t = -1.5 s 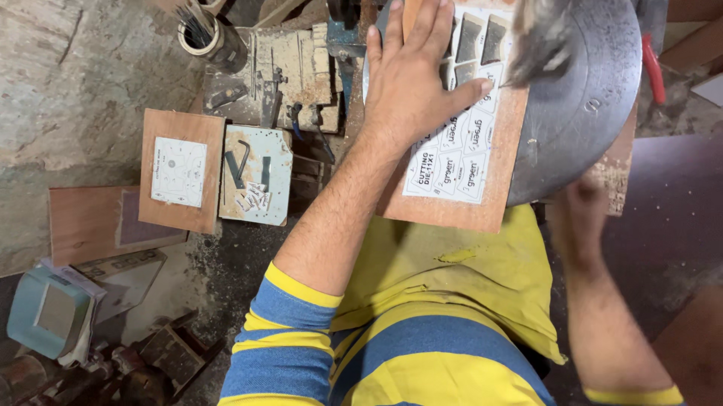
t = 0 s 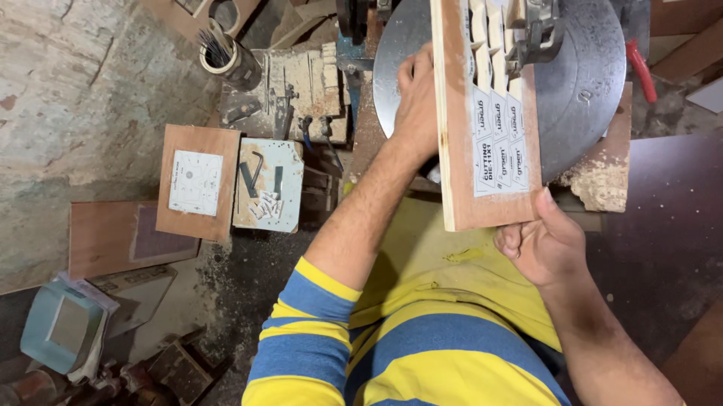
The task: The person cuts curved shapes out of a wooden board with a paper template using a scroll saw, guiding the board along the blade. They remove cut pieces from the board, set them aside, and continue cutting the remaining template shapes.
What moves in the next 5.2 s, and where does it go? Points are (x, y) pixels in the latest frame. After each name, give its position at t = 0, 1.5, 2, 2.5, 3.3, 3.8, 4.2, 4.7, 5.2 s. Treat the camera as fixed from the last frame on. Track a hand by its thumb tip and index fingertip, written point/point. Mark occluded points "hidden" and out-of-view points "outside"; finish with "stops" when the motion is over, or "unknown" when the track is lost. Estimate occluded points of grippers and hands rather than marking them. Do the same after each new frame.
wooden board with printed cutting-die template: (488, 96) (465, 128) (465, 128) (465, 128) (468, 110) (472, 108) (471, 109) (475, 106) (493, 62)
left hand: (472, 97)/(466, 57) (289, 208)/(242, 203) (283, 164)/(272, 155) (517, 99)/(509, 60) (507, 87)/(498, 80) (516, 85)/(504, 78) (407, 118)/(394, 103) (432, 195)/(437, 191) (439, 158)/(446, 153)

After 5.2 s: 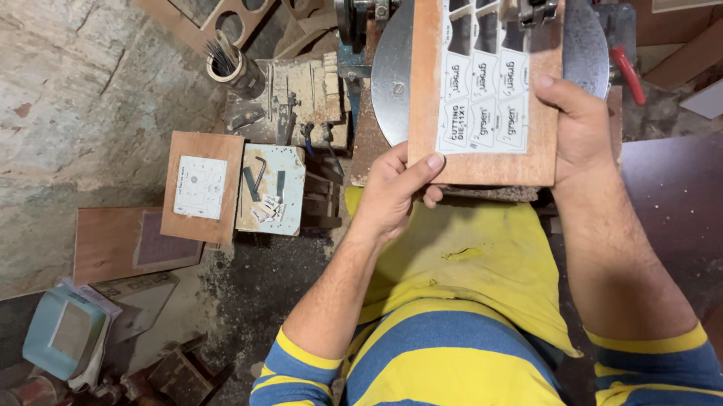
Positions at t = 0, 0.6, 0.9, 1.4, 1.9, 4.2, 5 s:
left hand: (435, 158)/(442, 154) (436, 154)/(441, 149) (438, 155)/(443, 150) (439, 153)/(445, 147) (439, 155)/(443, 149) (510, 84)/(502, 41) (490, 95)/(492, 54)
right hand: (544, 86)/(510, 69) (528, 104)/(497, 81) (531, 102)/(499, 78) (535, 105)/(501, 78) (532, 109)/(497, 80) outside (521, 76)/(553, 59)

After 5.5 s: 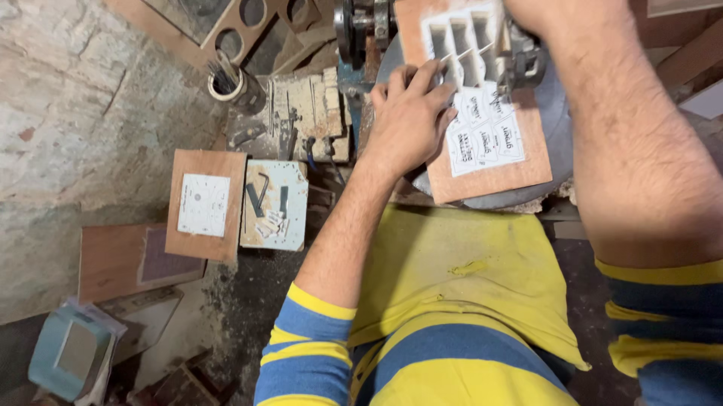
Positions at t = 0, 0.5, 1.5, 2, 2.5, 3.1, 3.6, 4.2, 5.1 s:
wooden board with printed cutting-die template: (472, 92) (504, 121) (498, 118) (503, 118) (502, 120) (503, 122) (503, 119) (502, 120) (505, 114)
left hand: (456, 114)/(452, 88) (459, 130)/(455, 94) (453, 101)/(448, 58) (458, 91)/(458, 51) (460, 89)/(465, 44) (459, 89)/(459, 46) (460, 91)/(456, 47) (463, 90)/(461, 46) (465, 86)/(460, 44)

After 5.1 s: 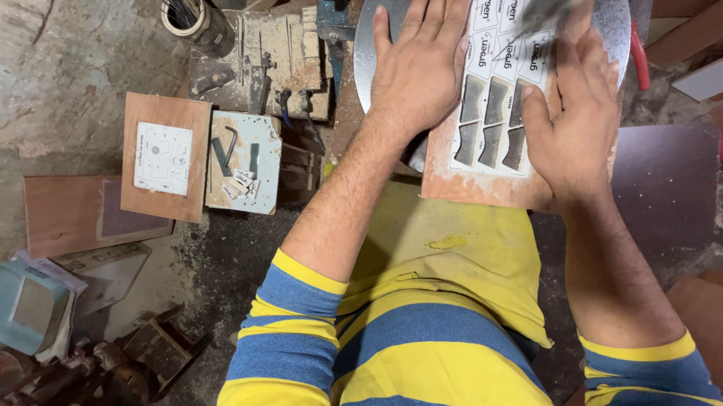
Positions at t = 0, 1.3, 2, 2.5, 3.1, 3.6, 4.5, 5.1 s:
wooden board with printed cutting-die template: (502, 79) (502, 74) (500, 72) (500, 70) (501, 65) (504, 63) (503, 56) (498, 43)
left hand: (461, 42)/outside (462, 36)/outside (464, 32)/outside (467, 31)/(473, 1) (465, 41)/(478, 7) (451, 51)/(465, 2) (435, 82)/(436, 29) (441, 109)/(423, 55)
right hand: (530, 94)/(565, 39) (536, 90)/(570, 35) (541, 89)/(574, 35) (541, 82)/(571, 20) (540, 74)/(564, 49) (459, 204)/(494, 152) (536, 171)/(548, 126) (541, 140)/(583, 74)

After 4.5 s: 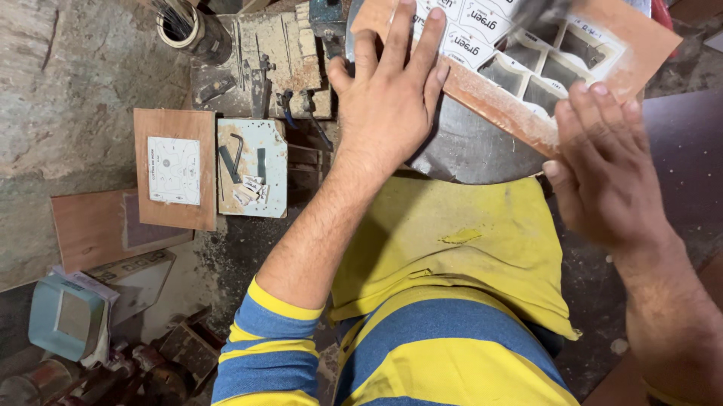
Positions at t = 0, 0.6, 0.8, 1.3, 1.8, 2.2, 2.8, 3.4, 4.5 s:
wooden board with printed cutting-die template: (508, 36) (502, 23) (498, 21) (498, 22) (496, 21) (495, 21) (496, 15) stops
left hand: (438, 71)/(434, 14) (446, 98)/(423, 43) (449, 96)/(423, 43) (450, 40)/outside (450, 42)/outside (451, 45)/outside (452, 37)/outside (454, 26)/outside (453, 23)/outside
right hand: (553, 157)/(563, 108) (556, 123)/(599, 47) (546, 103)/(602, 21) (556, 95)/outside (562, 87)/outside (562, 88)/(603, 22) (565, 80)/outside (570, 73)/(606, 1) (468, 139)/(522, 71)

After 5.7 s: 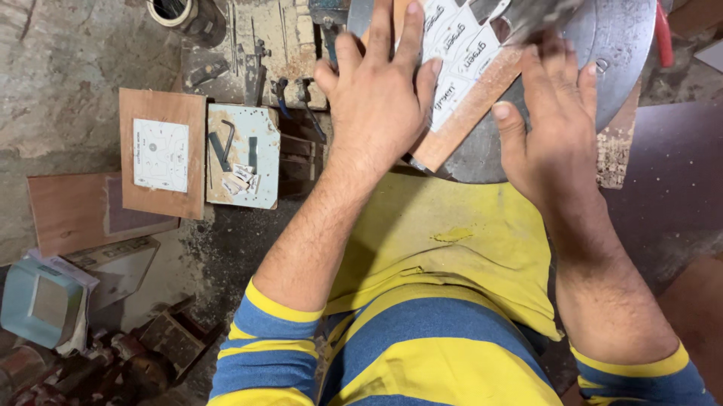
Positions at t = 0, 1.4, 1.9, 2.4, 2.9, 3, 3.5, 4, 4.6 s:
wooden board with printed cutting-die template: (469, 39) (455, 50) (455, 53) (457, 47) (461, 42) (460, 43) (465, 39) (466, 37) (467, 33)
left hand: (431, 68)/(411, 9) (448, 82)/(406, 24) (445, 83)/(404, 32) (448, 76)/(408, 24) (445, 72)/(410, 12) (444, 69)/(411, 10) (447, 54)/outside (450, 45)/outside (455, 29)/outside
right hand: (500, 107)/(531, 54) (528, 65)/(533, 29) (528, 62)/(525, 33) (532, 59)/(531, 28) (526, 66)/(533, 26) (525, 67)/(532, 28) (526, 92)/(536, 28) (521, 102)/(543, 23) (513, 104)/(545, 20)

